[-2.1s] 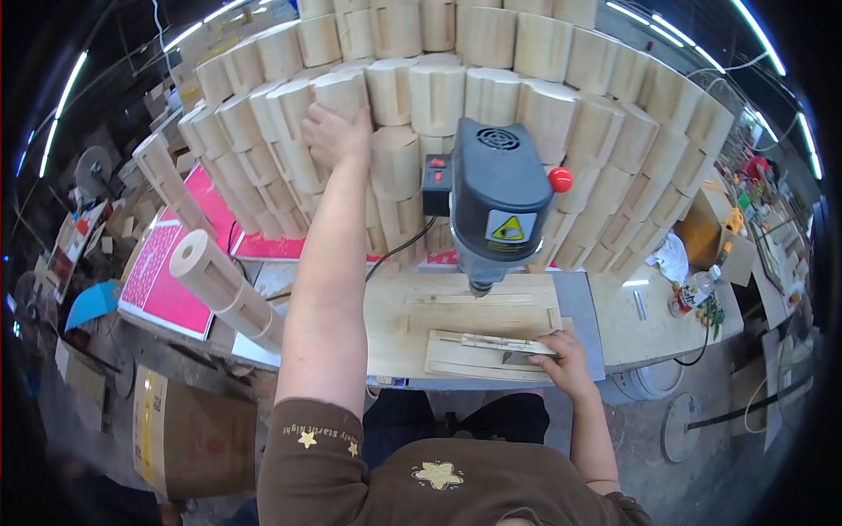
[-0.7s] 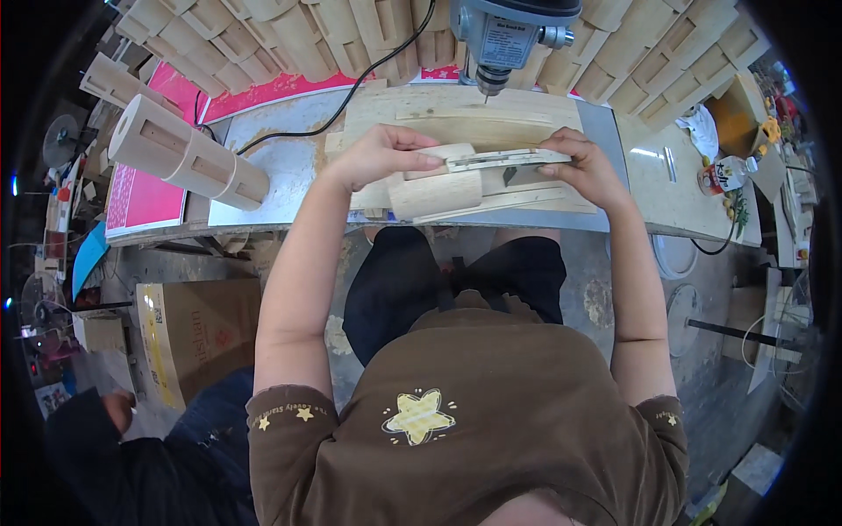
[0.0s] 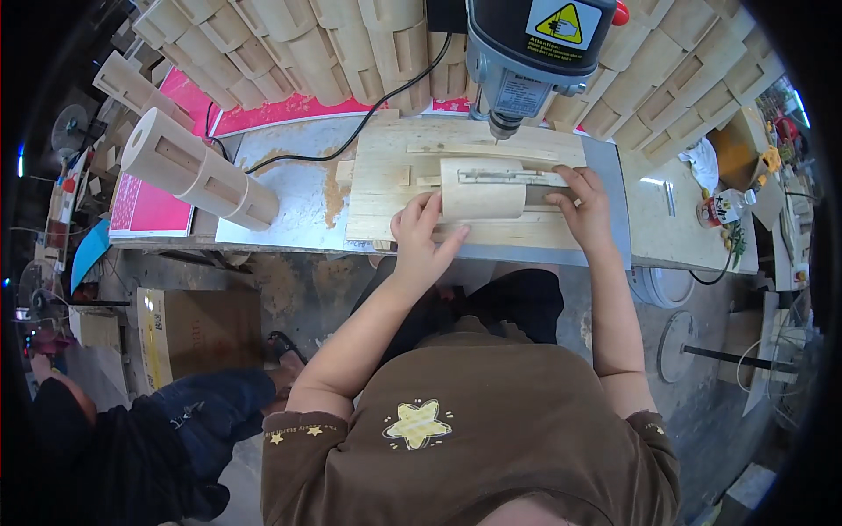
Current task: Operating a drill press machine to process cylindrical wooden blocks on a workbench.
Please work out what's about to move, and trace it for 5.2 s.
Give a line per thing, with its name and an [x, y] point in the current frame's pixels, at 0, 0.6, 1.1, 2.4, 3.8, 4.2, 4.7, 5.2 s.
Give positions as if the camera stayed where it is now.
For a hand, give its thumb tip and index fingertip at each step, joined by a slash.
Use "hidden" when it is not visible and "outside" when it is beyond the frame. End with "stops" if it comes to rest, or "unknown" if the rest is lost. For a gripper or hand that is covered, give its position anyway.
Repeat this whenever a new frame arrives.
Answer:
grooved cylindrical wooden block: [482, 193] [468, 164] [467, 166] [479, 169] [510, 158] [507, 155] [479, 170] [388, 213]
wooden drilling jig with metal bracket: [533, 201] [521, 173] [523, 178] [533, 178] [558, 170] [556, 167] [529, 184] [503, 211]
drill press feed lever with red knob: [614, 18] [614, 18] [599, 59] [589, 59] [605, 98] [620, 28] [582, 77] [582, 77]
left hand: [463, 233]/[441, 195] [440, 198]/[433, 167] [443, 201]/[435, 169] [450, 200]/[445, 171] [482, 195]/[476, 162] [485, 191]/[475, 157] [457, 198]/[437, 184] [367, 210]/[358, 211]
right hand: [550, 198]/[557, 169] [562, 140]/[573, 112] [608, 8]/[611, 21] [597, 0]/[600, 22] [640, 93]/[629, 102] [611, 8]/[598, 6] [554, 181]/[558, 159] [555, 202]/[559, 181]

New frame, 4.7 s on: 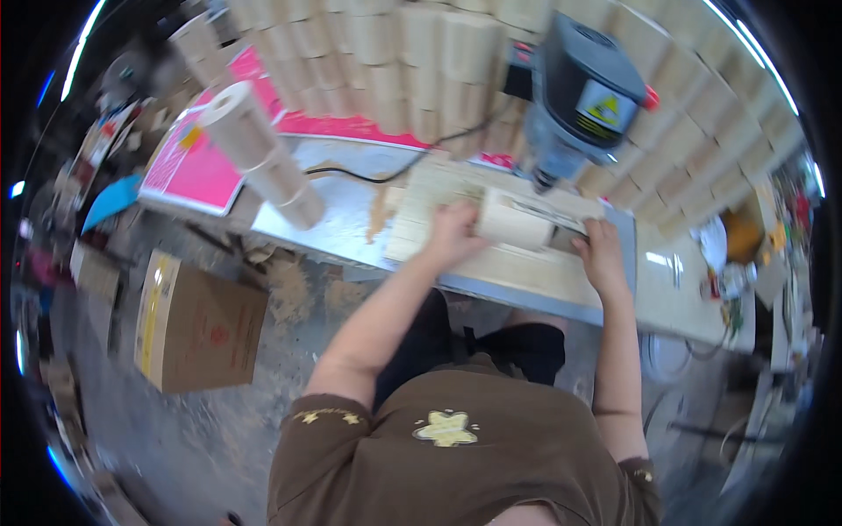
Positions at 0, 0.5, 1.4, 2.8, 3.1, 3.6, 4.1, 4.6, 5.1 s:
grooved cylindrical wooden block: [514, 221] [432, 240] [512, 249] [505, 215] [504, 214] [502, 215] [527, 219] stops
wooden drilling jig with metal bracket: [555, 241] [529, 261] [554, 267] [551, 233] [549, 232] [547, 232] [570, 237] stops
drill press feed lever with red knob: [647, 101] [647, 101] [647, 101] [636, 136] [616, 176] [603, 191] [627, 124] [607, 190] [619, 174]
left hand: [490, 243]/[475, 227] [415, 232]/[405, 232] [489, 254]/[480, 236] [480, 243]/[478, 211] [478, 243]/[477, 212] [476, 243]/[474, 212] [500, 245]/[497, 218] stops
right hand: [577, 242]/[584, 223] [575, 260]/[582, 242] [565, 264]/[573, 243] [645, 102]/[650, 108] [624, 195]/[624, 194] [587, 220]/[589, 213] [640, 76]/[641, 91] [597, 219]/[594, 216] [629, 191]/[624, 189]

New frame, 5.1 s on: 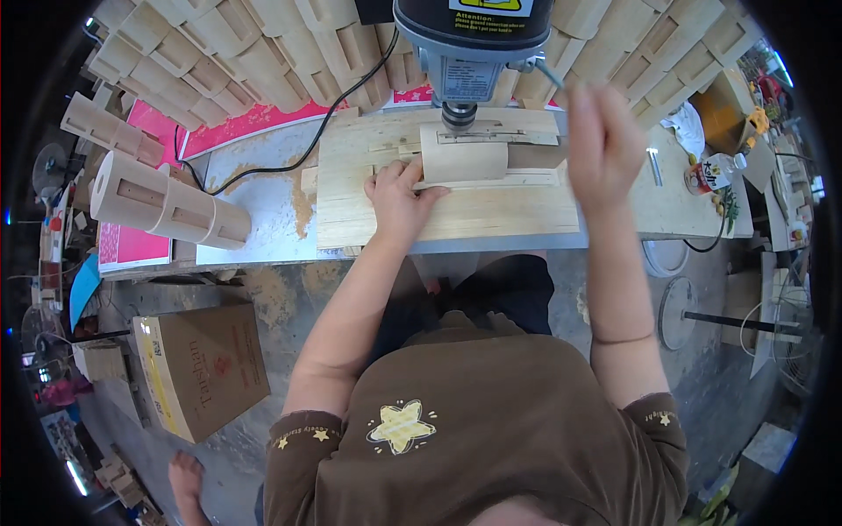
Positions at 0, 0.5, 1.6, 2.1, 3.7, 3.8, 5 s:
grooved cylindrical wooden block: [463, 155] [463, 155] [407, 213] [460, 189] [437, 160] [437, 160] [464, 159]
wooden drilling jig with metal bracket: [520, 159] [520, 160] [485, 209] [515, 193] [497, 163] [497, 163] [522, 163]
drill press feed lever with red knob: [551, 76] [547, 50] [544, 49] [544, 49] [545, 98] stops
left hand: [442, 194]/[427, 162] [446, 186]/[433, 163] [380, 200]/[377, 218] [442, 237]/[420, 194] [416, 199]/[403, 163] [416, 199]/[402, 163] [441, 195]/[427, 162]
right hand: [569, 96]/[562, 95] [557, 42]/[545, 36] [517, 201]/[521, 176] [523, 189]/[526, 161] [537, 141]/[531, 123] [533, 140]/[527, 123] [551, 133]/[546, 131]

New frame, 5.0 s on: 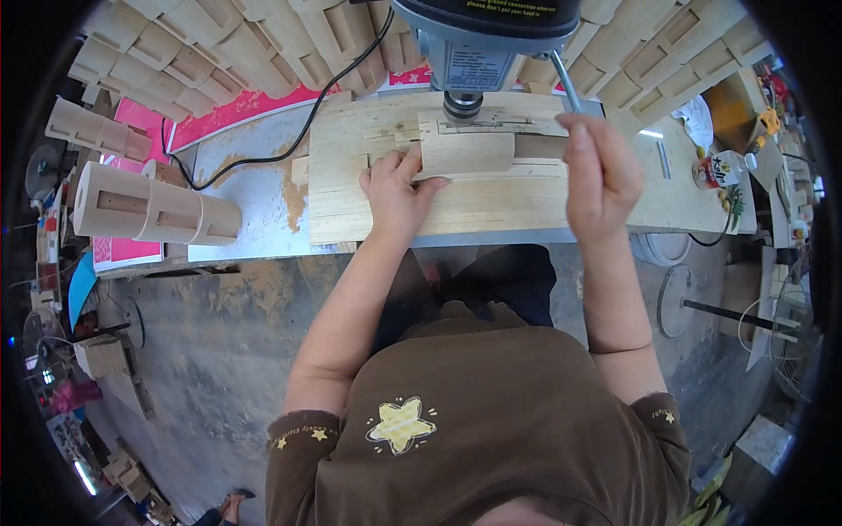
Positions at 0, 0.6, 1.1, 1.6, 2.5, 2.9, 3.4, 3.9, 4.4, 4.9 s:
grooved cylindrical wooden block: [467, 146] [465, 144] [469, 139] [378, 179] [43, 226] [57, 189] [64, 178] [97, 120] [106, 103] [108, 109]
wooden drilling jig with metal bracket: [529, 151] [527, 148] [529, 146] [468, 200] [478, 230] [473, 227] [477, 224] [478, 211] [477, 214] [470, 217]
drill press feed lever with red knob: [567, 85] [582, 58] outside outside outside outside outside hidden hidden hidden
stack of cylindrical wooden blocks: [157, 209] [157, 209] [157, 209] [157, 209] [157, 209] [157, 209] [157, 209] [168, 192] [175, 182] [176, 185]
left hand: [442, 184]/[427, 149] [441, 182]/[427, 148] [449, 173]/[431, 144] [353, 217]/[339, 174] unknown
right hand: [569, 129]/[563, 126] [602, 46]/[587, 39] [553, 55]/[550, 34] [524, 193]/[524, 170] [546, 227]/[546, 207] [542, 226]/[542, 207] [541, 221]/[541, 202] [541, 217]/[544, 198] [542, 219]/[544, 200] [540, 227]/[542, 209]

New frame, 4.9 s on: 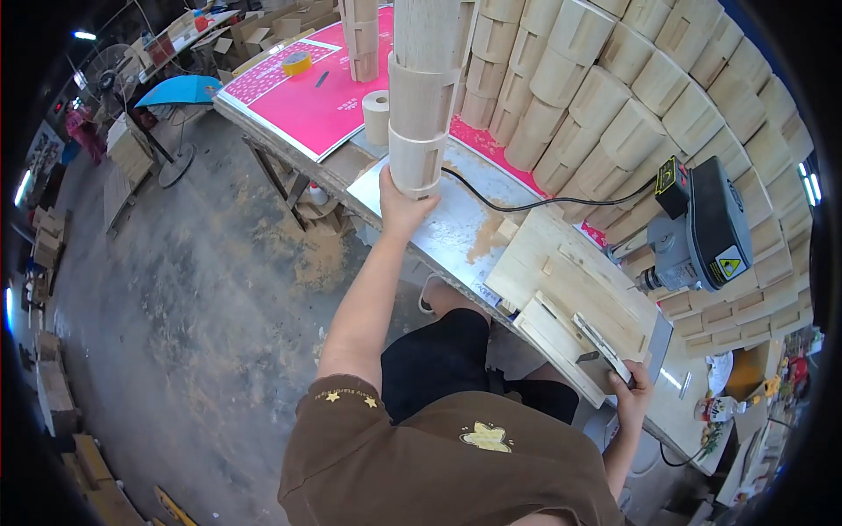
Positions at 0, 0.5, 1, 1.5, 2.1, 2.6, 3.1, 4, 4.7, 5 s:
grooved cylindrical wooden block: [434, 29] [430, 23] [372, 17] [325, 7] outside outside outside outside outside outside
stack of cylindrical wooden blocks: [420, 139] [412, 134] [371, 121] [339, 105] [322, 76] [329, 68] [336, 59] [335, 50] stops
left hand: [439, 196]/[396, 161] [427, 191]/[388, 158] [400, 177]/[360, 150] [369, 153]/[330, 135] [353, 117]/[315, 105] [359, 104]/[321, 93] [362, 90]/[331, 80] [350, 77]/[322, 70] outside outside
right hand: [611, 377]/[619, 367] [608, 376]/[616, 365] [609, 374]/[617, 363] [611, 373]/[619, 361] [611, 376]/[620, 362] [611, 380]/[620, 369] [609, 385]/[620, 376] [600, 382]/[608, 373] [589, 380]/[601, 368] [586, 381]/[598, 369]

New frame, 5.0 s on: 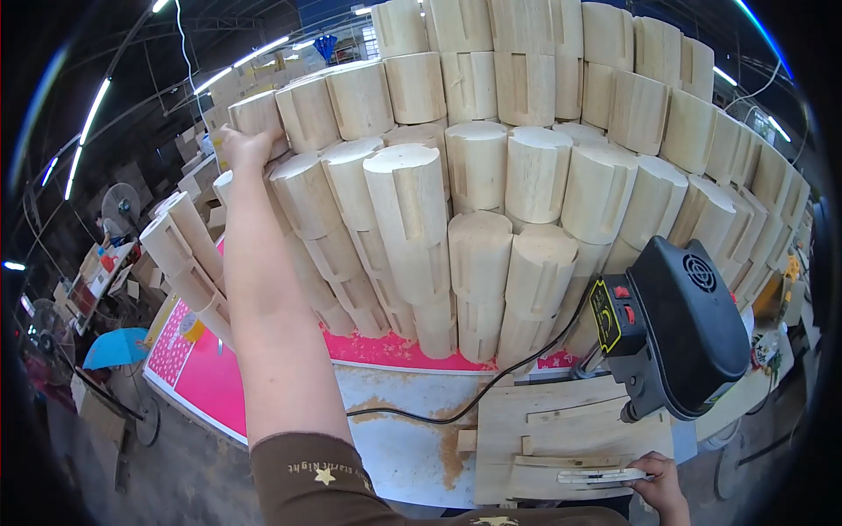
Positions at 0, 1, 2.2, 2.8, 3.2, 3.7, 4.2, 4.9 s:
wooden drilling jig with metal bracket: [579, 479] [597, 449] [620, 445] [635, 434] [631, 417] [611, 420] [603, 413] [615, 412]
drill press feed lever with red knob: hidden [729, 309] [729, 309] [729, 309] [729, 309] [729, 309] [706, 379] [672, 386]
grooved cylindrical wooden block: [258, 121] [529, 466] [600, 457] [599, 429] [595, 416] [567, 423] [559, 415] [576, 412]
left hand: [274, 129]/[228, 125] [513, 491]/[529, 443] [587, 474]/[592, 432] [571, 465]/[561, 436] [564, 448]/[558, 420] [544, 455]/[543, 427] [537, 448]/[536, 422] [550, 444]/[546, 418]
right hand: [623, 486]/[628, 471] [641, 440]/[640, 422] [638, 438]/[638, 423] [645, 424]/[661, 402] [638, 409]/[651, 382] [708, 333]/[709, 312] [712, 367]/[708, 370] [654, 411]/[655, 403]

